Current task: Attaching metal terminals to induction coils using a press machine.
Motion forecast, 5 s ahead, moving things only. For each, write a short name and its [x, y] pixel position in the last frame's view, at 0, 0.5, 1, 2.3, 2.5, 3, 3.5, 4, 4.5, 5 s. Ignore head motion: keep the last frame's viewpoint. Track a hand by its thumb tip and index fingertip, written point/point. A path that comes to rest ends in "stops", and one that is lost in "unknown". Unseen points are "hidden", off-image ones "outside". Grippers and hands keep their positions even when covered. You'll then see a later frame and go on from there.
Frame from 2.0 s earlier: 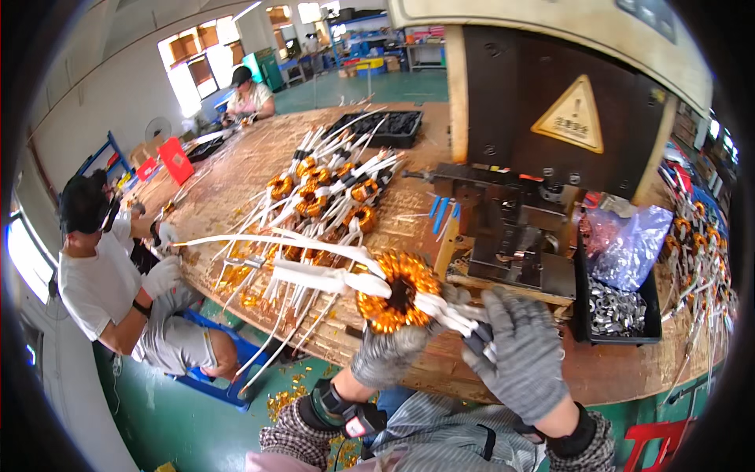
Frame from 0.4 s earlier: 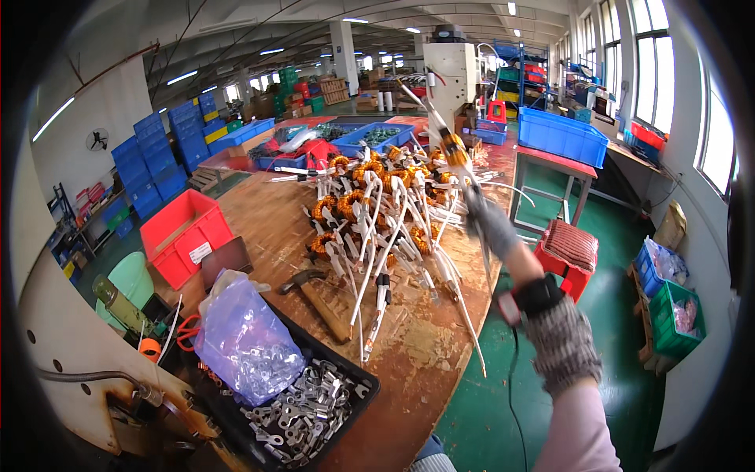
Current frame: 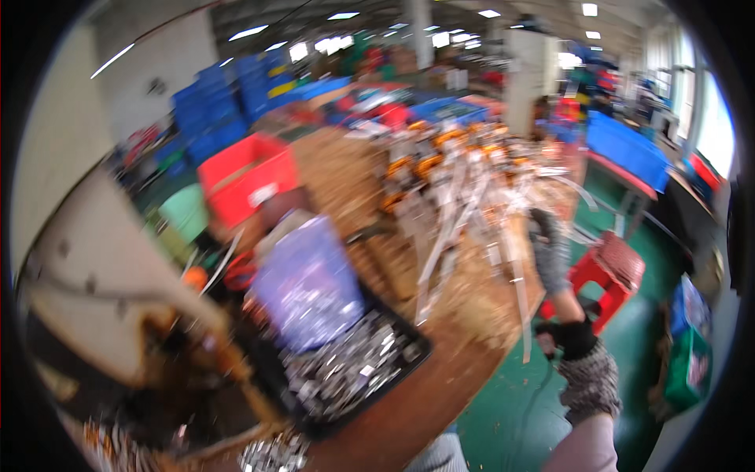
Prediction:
copper toroidal coil with white leads: hidden [102, 445] [104, 425] outside outside outside stops
left hand: [223, 456]/[212, 445] outside [116, 432]/[91, 412] outside outside outside outside outside outside outside
right hand: [535, 226]/[537, 212] [448, 364]/[440, 358] [442, 362]/[441, 355] outside outside outside outside/[297, 468] [295, 471]/[296, 463] outside outside

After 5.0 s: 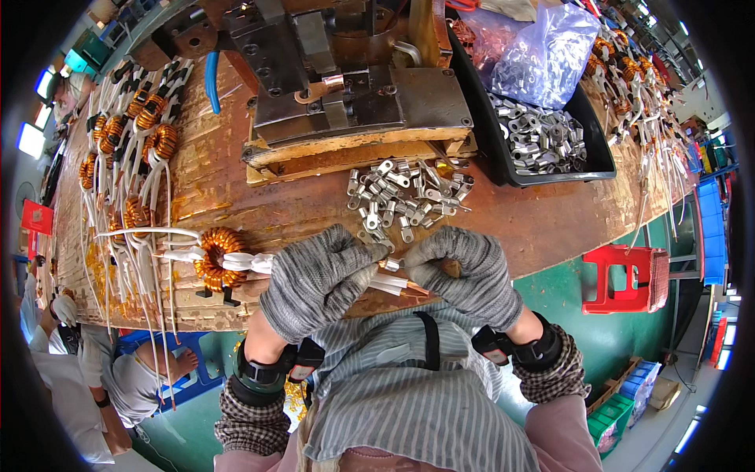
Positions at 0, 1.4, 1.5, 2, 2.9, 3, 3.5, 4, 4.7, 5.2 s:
copper toroidal coil with white leads: [221, 258] [206, 251] [216, 243] [217, 247] [217, 246] [217, 246] [217, 249] [218, 243] [211, 252] [211, 252]
small silver ring terminal: [392, 264] [287, 182] [334, 204] [355, 228] stops
left hand: [368, 277]/[377, 252] [296, 216]/[291, 180] [308, 237]/[304, 204] [389, 271]/[397, 243] [399, 262]/[405, 243] [400, 264]/[406, 245] [407, 266]/[408, 249] [398, 267]/[403, 241] [325, 267]/[323, 231] [312, 143]/[303, 90]
right hand: [416, 273]/[413, 257] [400, 289]/[407, 269] [397, 277]/[405, 260] [431, 247]/[415, 254] [435, 277]/[440, 264] [435, 276]/[440, 265] [447, 282]/[442, 261] [442, 277]/[430, 252] [495, 228]/[484, 247] [490, 232]/[481, 251]

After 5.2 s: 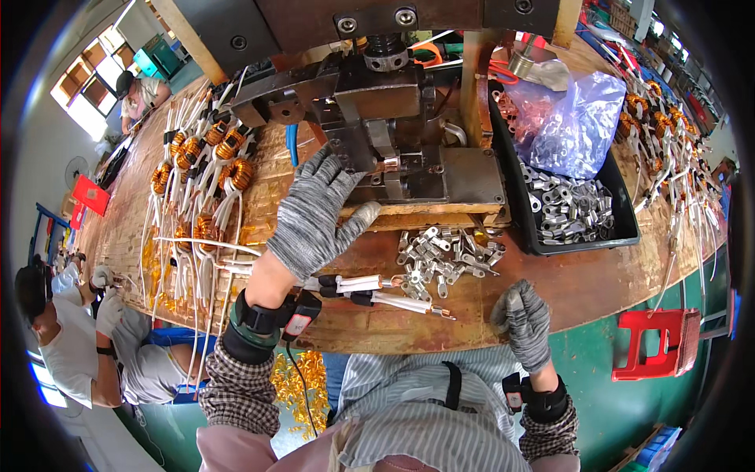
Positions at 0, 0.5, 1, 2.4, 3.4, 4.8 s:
copper toroidal coil with white leads: [278, 277] [278, 277] [255, 284] [193, 251] [225, 222] [226, 198]
small silver ring terminal: [396, 281] [396, 281] hidden [385, 206] [419, 225] [394, 169]
small silver ring terminal: [444, 313] [444, 313] hidden [427, 297] [429, 329] [419, 259]
left hand: [373, 207]/[369, 163] [282, 237]/[264, 204] [250, 320]/[259, 308] [188, 289]/[220, 231] [202, 244]/[248, 200] [209, 200]/[254, 179]
right hand: [512, 293]/[504, 310] [530, 297]/[518, 315] [361, 290]/[345, 283] [490, 402]/[460, 355] [438, 227]/[434, 229] [411, 166]/[414, 178]

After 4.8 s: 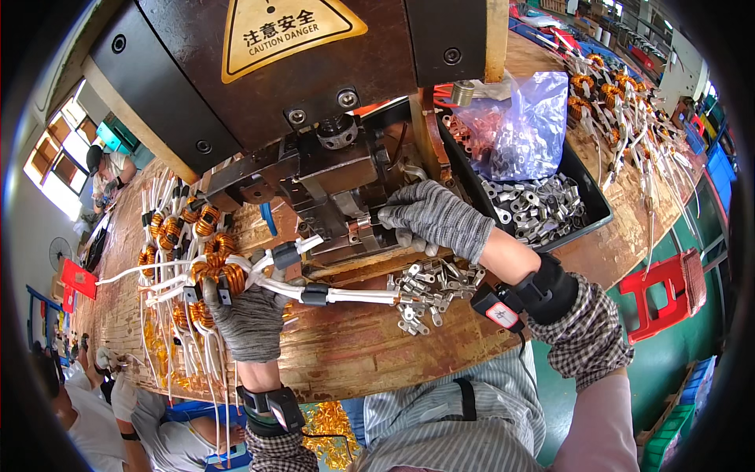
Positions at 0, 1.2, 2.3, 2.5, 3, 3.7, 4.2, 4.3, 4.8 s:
copper toroidal coil with white leads: [217, 276] [223, 313] [199, 319] [197, 313] [192, 290] [194, 288] [196, 287] [196, 288] [150, 329]
small silver ring terminal: [366, 221] [369, 379] [354, 306] [349, 294] [338, 264] [340, 264] [341, 264] [338, 265] [322, 370]
small silver ring terminal: [408, 297] [433, 255] [392, 259] [381, 248] [366, 221] [366, 221] [372, 225] [371, 221] [357, 344]
left hand: [202, 282]/[239, 254] [217, 336]/[235, 282] [211, 349]/[207, 286] [210, 339]/[205, 282] [206, 313]/[204, 264] unknown
right hand: [381, 215]/[386, 224] [373, 387]/[379, 367] [419, 254]/[417, 266] [406, 241]/[404, 250] [384, 213]/[387, 224] [386, 213]/[391, 225] [488, 203]/[487, 203] [505, 203]/[502, 204] [506, 201]/[504, 204]

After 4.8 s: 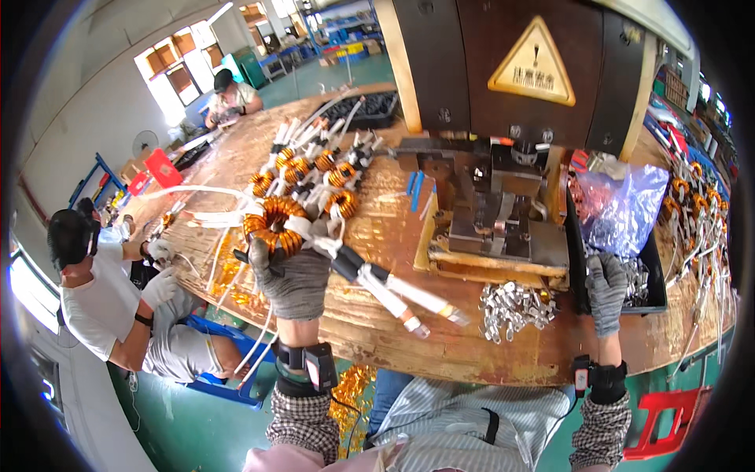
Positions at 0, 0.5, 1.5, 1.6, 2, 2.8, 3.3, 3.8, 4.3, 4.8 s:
copper toroidal coil with white leads: [277, 227] [409, 305] [406, 305] [405, 306] [408, 309] [415, 310] [417, 309] [426, 307] stops
small silver ring terminal: [418, 328] [396, 313] [355, 285] [353, 284] [349, 295] [352, 300] [350, 301] [358, 303] [371, 305] [367, 305]
left hand: [249, 244]/[285, 206] [409, 312]/[425, 288] [451, 354]/[467, 332] [448, 354]/[465, 334] [462, 361]/[475, 345] [486, 343]/[491, 327] [484, 344]/[501, 331] [505, 340]/[513, 328] [503, 335]/[503, 327] [498, 338]/[499, 325]
right hand: [595, 262]/[592, 264] [424, 431]/[398, 400] [489, 391]/[487, 342] [489, 387]/[486, 345] [489, 344]/[497, 337] [585, 293]/[591, 282] [608, 287]/[609, 280] [604, 284]/[602, 278] [543, 343]/[542, 337] [530, 348]/[526, 338]

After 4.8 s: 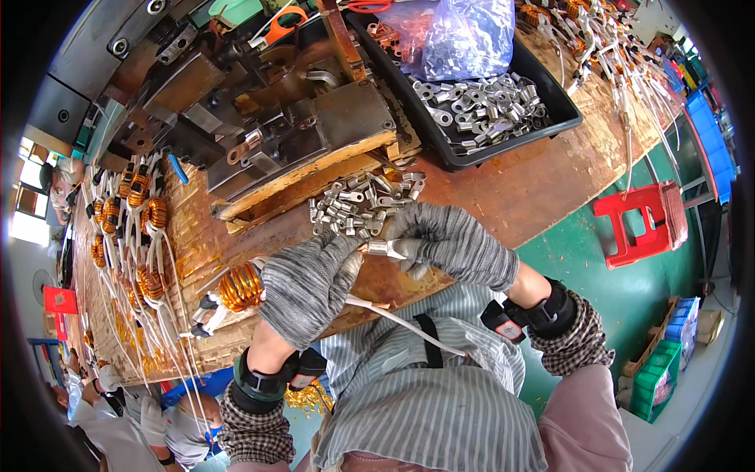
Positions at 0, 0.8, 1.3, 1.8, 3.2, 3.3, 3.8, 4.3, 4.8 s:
copper toroidal coil with white leads: [241, 287] [244, 287] [244, 291] [248, 291] [250, 287] [251, 287] [178, 282] [149, 227] [156, 216]
large silver ring terminal: [383, 248] [369, 250] hidden hidden [375, 262] [375, 262] [326, 215] [287, 151] [272, 146]
left hand: [354, 264]/[349, 245] [358, 267]/[355, 232] [349, 271]/[336, 224] [215, 181]/[209, 165] [264, 297]/[236, 270] [263, 298]/[234, 271] [208, 293]/[163, 262] [177, 239]/[143, 215] [180, 228]/[148, 205]
right hand: [404, 253]/[392, 243] [394, 249]/[381, 235] [355, 270]/[348, 262] [341, 278]/[351, 269] [397, 253]/[393, 253] [396, 254]/[392, 254] [360, 204]/[350, 196] [294, 135]/[289, 131] [290, 126]/[288, 123]

